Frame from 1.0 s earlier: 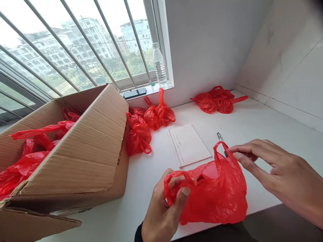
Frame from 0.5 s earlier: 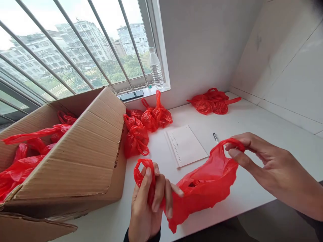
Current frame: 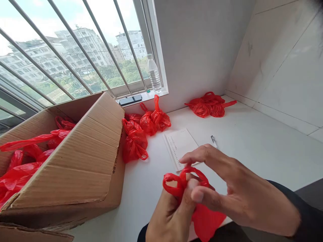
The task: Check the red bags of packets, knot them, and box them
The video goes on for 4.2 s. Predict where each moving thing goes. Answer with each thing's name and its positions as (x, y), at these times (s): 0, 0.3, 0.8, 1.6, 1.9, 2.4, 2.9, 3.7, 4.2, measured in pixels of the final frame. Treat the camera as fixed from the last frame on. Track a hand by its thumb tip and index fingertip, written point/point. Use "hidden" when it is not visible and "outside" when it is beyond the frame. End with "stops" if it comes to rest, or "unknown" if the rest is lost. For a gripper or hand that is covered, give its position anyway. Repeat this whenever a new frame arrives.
red plastic bag of packets: (204, 212) (192, 205) (197, 200) (187, 195) (170, 186) (164, 174) (163, 175) (158, 167) (157, 141)
white notebook: (182, 146) (182, 146) (182, 146) (182, 146) (182, 146) (182, 146) (182, 146) (186, 149) (192, 162)
right hand: (190, 196)/(182, 175) (202, 195)/(203, 197) (188, 170)/(179, 176) (196, 168)/(200, 179) (203, 177)/(208, 187) (171, 189)/(164, 169) (169, 193)/(163, 174) (188, 170)/(184, 157) (196, 187)/(191, 169)

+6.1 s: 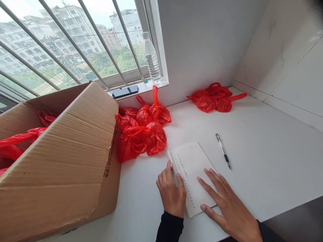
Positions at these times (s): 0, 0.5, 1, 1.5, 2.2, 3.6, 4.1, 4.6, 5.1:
red plastic bag of packets: (203, 101) (203, 101) (203, 101) (191, 112) (190, 180) (172, 204) (177, 199) (174, 211) (172, 209)
white notebook: (196, 177) (191, 172) stops
left hand: (176, 174)/(170, 161) (174, 176)/(173, 165) (171, 177)/(173, 168) (170, 180)/(175, 171) (169, 184)/(170, 181) (148, 199)/(137, 185) (139, 199)/(141, 191) (144, 207)/(151, 204) (153, 211)/(145, 207)
right hand: (203, 203)/(198, 179) (209, 147)/(205, 139) (201, 108)/(203, 104) (199, 110)/(199, 113) (210, 199)/(205, 176) (211, 179)/(205, 172) (224, 171)/(223, 172) (199, 200)/(189, 205) (194, 185)/(187, 168)

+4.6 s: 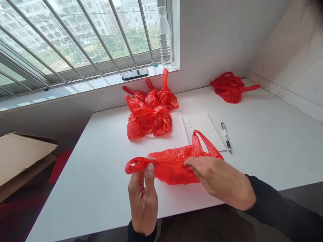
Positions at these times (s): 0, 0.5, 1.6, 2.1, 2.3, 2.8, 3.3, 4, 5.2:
red plastic bag of packets: (178, 167) (176, 167) (172, 170) (181, 170) (177, 171) (190, 182) (181, 189) (184, 183) (55, 196)
left hand: (152, 163)/(157, 165) (159, 167)/(151, 166) (147, 166)/(142, 153) (147, 181)/(153, 172) (129, 173)/(138, 182) (202, 184)/(193, 161) (174, 154)/(191, 176) (164, 175)/(185, 160) outside
right hand: (198, 168)/(188, 172) (195, 158)/(189, 145) (191, 166)/(184, 162) (233, 153)/(228, 145) unknown

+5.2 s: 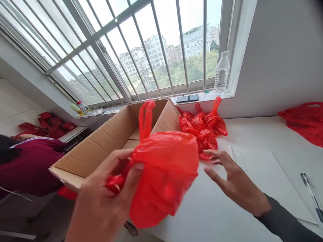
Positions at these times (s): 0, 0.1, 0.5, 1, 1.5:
red plastic bag of packets: (164, 175) (121, 152) (113, 140) (132, 129) (143, 128)
large open cardboard box: (124, 138) (124, 138) (117, 163) (125, 164) (139, 156)
left hand: (145, 162)/(145, 157) (95, 134)/(93, 132) (112, 131)/(108, 132) (127, 123)/(124, 121) (132, 126)/(132, 124)
right hand: (207, 169)/(204, 154) (166, 180)/(165, 154) (141, 205)/(145, 169) (153, 194)/(151, 183) (196, 136)/(203, 126)

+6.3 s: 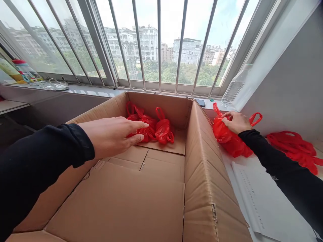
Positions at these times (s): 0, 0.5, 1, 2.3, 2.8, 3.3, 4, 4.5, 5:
knotted red plastic bag: hidden (239, 98) (187, 117) (177, 138) stops
knotted red plastic bag: hidden hidden hidden (244, 141) (250, 122) (168, 131) (108, 156) stops
knotted red plastic bag: hidden (230, 147) (230, 147) (230, 147) (230, 147) (230, 147) (230, 147) (241, 140) hidden

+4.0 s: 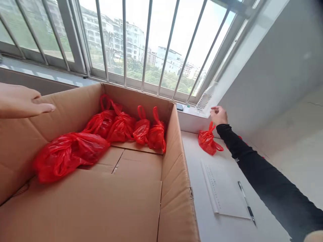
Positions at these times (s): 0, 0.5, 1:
right hand: (209, 108)/(209, 106) (211, 127)/(213, 129) unknown

